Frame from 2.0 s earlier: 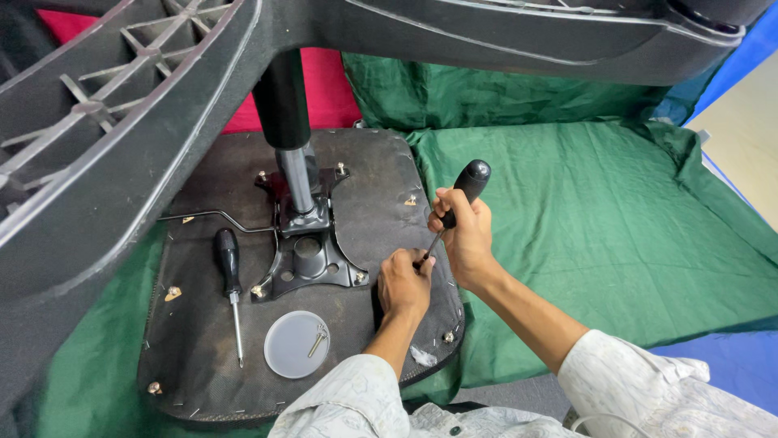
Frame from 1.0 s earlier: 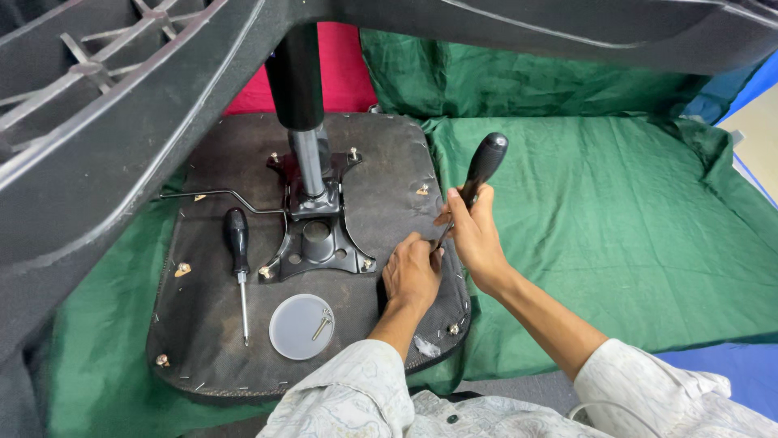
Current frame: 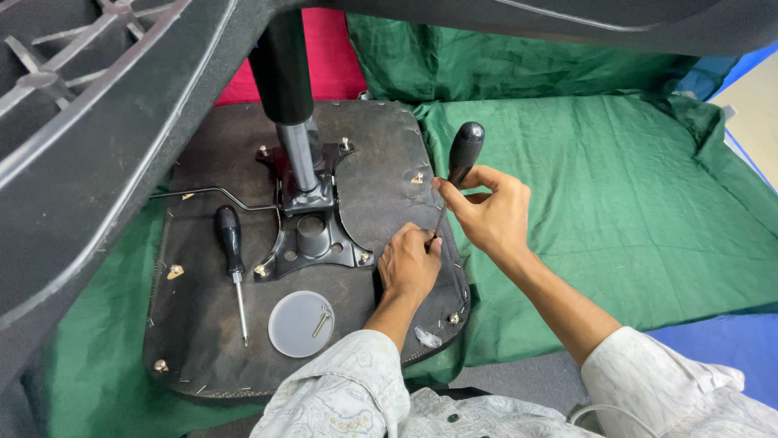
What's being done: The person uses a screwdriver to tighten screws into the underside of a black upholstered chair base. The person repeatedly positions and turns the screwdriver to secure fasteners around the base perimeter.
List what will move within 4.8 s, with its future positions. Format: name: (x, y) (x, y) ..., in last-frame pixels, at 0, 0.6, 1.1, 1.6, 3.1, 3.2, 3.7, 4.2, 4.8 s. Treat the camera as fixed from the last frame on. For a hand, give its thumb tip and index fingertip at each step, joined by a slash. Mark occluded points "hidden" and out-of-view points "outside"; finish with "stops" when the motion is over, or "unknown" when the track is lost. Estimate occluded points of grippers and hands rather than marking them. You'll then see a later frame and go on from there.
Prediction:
black-handled flathead screwdriver: (456, 180) (490, 191) (464, 234) (458, 245) (479, 231) (485, 222) (485, 199) (497, 200) (469, 189)
right hand: (440, 183)/(452, 185) (462, 190)/(454, 192) (447, 232)/(442, 237) (439, 241)/(439, 251) (475, 208)/(475, 220) (485, 196)/(481, 205) (481, 181)/(479, 184) (496, 184)/(504, 184) (450, 184)/(459, 180)

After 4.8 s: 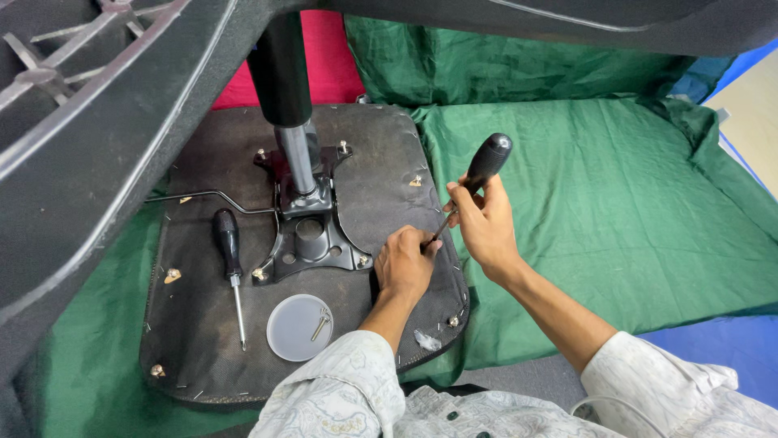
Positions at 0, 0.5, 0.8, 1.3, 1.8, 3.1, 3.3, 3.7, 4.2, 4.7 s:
black-handled flathead screwdriver: (469, 189) (458, 187) (460, 198) (447, 194) (450, 184) (466, 236) (466, 235) (464, 235) (464, 236) (478, 219)
right hand: (451, 184)/(459, 180) (446, 197)/(450, 173) (445, 201)/(449, 194) (435, 199)/(452, 180) (436, 189)/(434, 186) (443, 239)/(453, 243) (445, 238)/(452, 243) (444, 239)/(450, 244) (444, 239)/(453, 246) (459, 211)/(458, 227)

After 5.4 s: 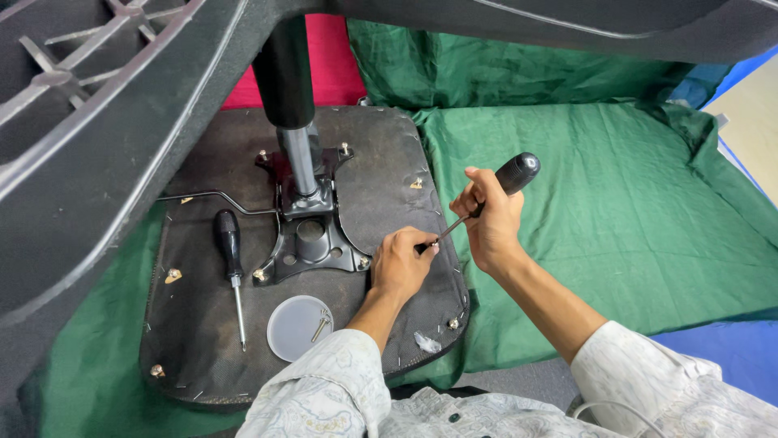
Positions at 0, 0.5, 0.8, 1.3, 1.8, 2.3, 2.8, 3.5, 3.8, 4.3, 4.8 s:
black-handled flathead screwdriver: (484, 201) (470, 199) (456, 196) (462, 187) (470, 187) (460, 187) (496, 185) (465, 243) stops
left hand: (436, 248)/(434, 238) (442, 248)/(434, 240) (440, 245)/(432, 241) (440, 244)/(432, 240) (441, 244)/(430, 241) (441, 246)/(430, 241) (436, 250)/(436, 239) (437, 250)/(431, 244) (437, 248)/(435, 239) (433, 255)/(433, 237) (432, 273)/(436, 234)
right hand: (474, 169)/(486, 197) (451, 177)/(457, 198) (427, 183)/(454, 200) (447, 193)/(450, 182) (451, 186)/(457, 190) (449, 195)/(451, 177) (472, 176)/(476, 176) (445, 240)/(444, 252) (446, 241)/(442, 249) stops

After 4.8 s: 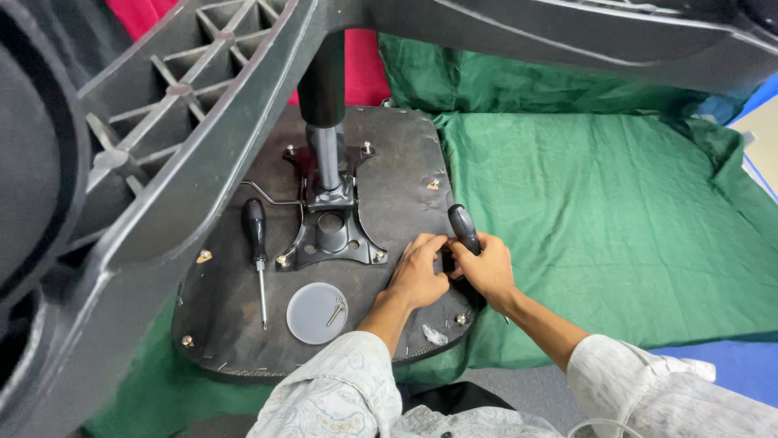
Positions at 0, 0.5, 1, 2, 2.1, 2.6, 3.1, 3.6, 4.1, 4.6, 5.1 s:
black-handled flathead screwdriver: (473, 246) (473, 249) (496, 227) (479, 197) (485, 203) (477, 196) (466, 183) (403, 212) (396, 216) (391, 214) (379, 219)
left hand: (440, 275)/(445, 237) (443, 257)/(443, 242) (442, 254)/(441, 241) (445, 247)/(443, 241) (447, 247)/(446, 241) (448, 252)/(441, 245) (420, 258)/(404, 224) (376, 269)/(367, 253) (374, 264)/(367, 258) stops
right hand: (453, 243)/(452, 247) (455, 246)/(451, 251) (482, 219)/(473, 209) (462, 198)/(473, 193) (471, 202)/(473, 191) (461, 205)/(478, 189) (448, 192)/(454, 174) (389, 218)/(395, 198) (380, 221)/(389, 205) (375, 225)/(387, 210) (361, 233)/(380, 217)

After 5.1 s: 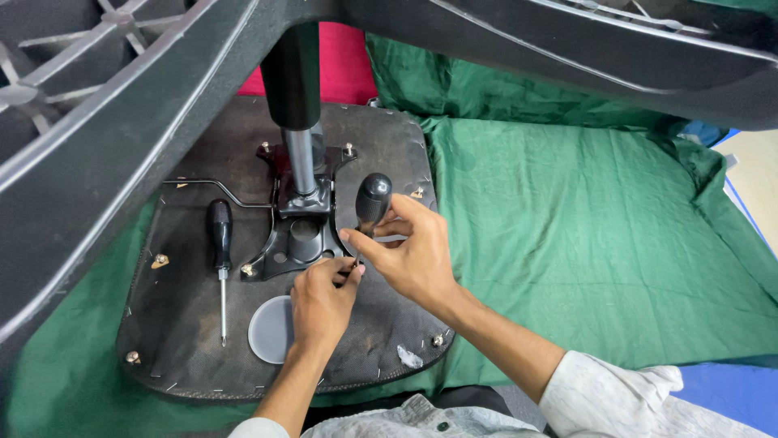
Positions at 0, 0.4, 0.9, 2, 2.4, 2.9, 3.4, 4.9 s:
black-handled flathead screwdriver: (367, 221) (379, 220) (363, 225) (359, 222) (361, 360) (361, 360) (365, 348) (369, 291)
black-handled Phillips screwdriver: (222, 262) (222, 262) (222, 262) (222, 262) (222, 262) (222, 262) (222, 262) (324, 237)
left hand: (363, 269)/(352, 262) (357, 269)/(356, 254) (360, 267)/(351, 263) (356, 268)/(349, 259) (337, 264)/(338, 263) (363, 267)/(357, 257) (362, 267)/(355, 256) (318, 232)/(307, 225)
right hand: (346, 234)/(368, 219) (362, 238)/(363, 219) (346, 234)/(359, 214) (362, 245)/(354, 212) (348, 282)/(338, 272) (398, 249)/(390, 239) (363, 309)/(391, 320) (339, 213)/(342, 234)

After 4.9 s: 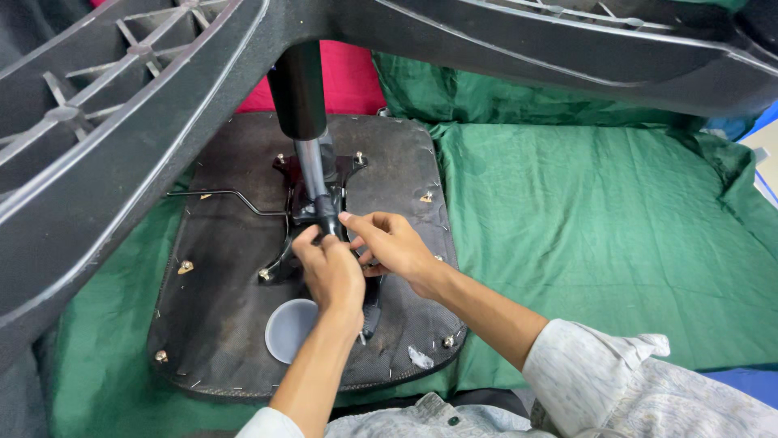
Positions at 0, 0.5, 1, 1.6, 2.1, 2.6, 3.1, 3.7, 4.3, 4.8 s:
black-handled Phillips screwdriver: (334, 241) (414, 225) (402, 214) (381, 221) (367, 216) (375, 221) (358, 239) (385, 232) (394, 223) (435, 235)
left hand: (328, 237)/(318, 230) (371, 231)/(380, 223) (363, 277)/(360, 259) (369, 266)/(361, 264) (371, 268)/(361, 264) (370, 269)/(362, 265) (368, 272)/(357, 274) (369, 272)/(362, 265) (371, 270)/(363, 265) (375, 272)/(371, 261)
right hand: (347, 217)/(351, 238) (421, 193)/(419, 213) (405, 199)/(414, 192) (366, 225)/(397, 206) (363, 235)/(358, 206) (352, 231)/(366, 221) (351, 251)/(366, 229) (363, 243)/(370, 235) (375, 237)/(381, 213) (422, 215)/(427, 220)

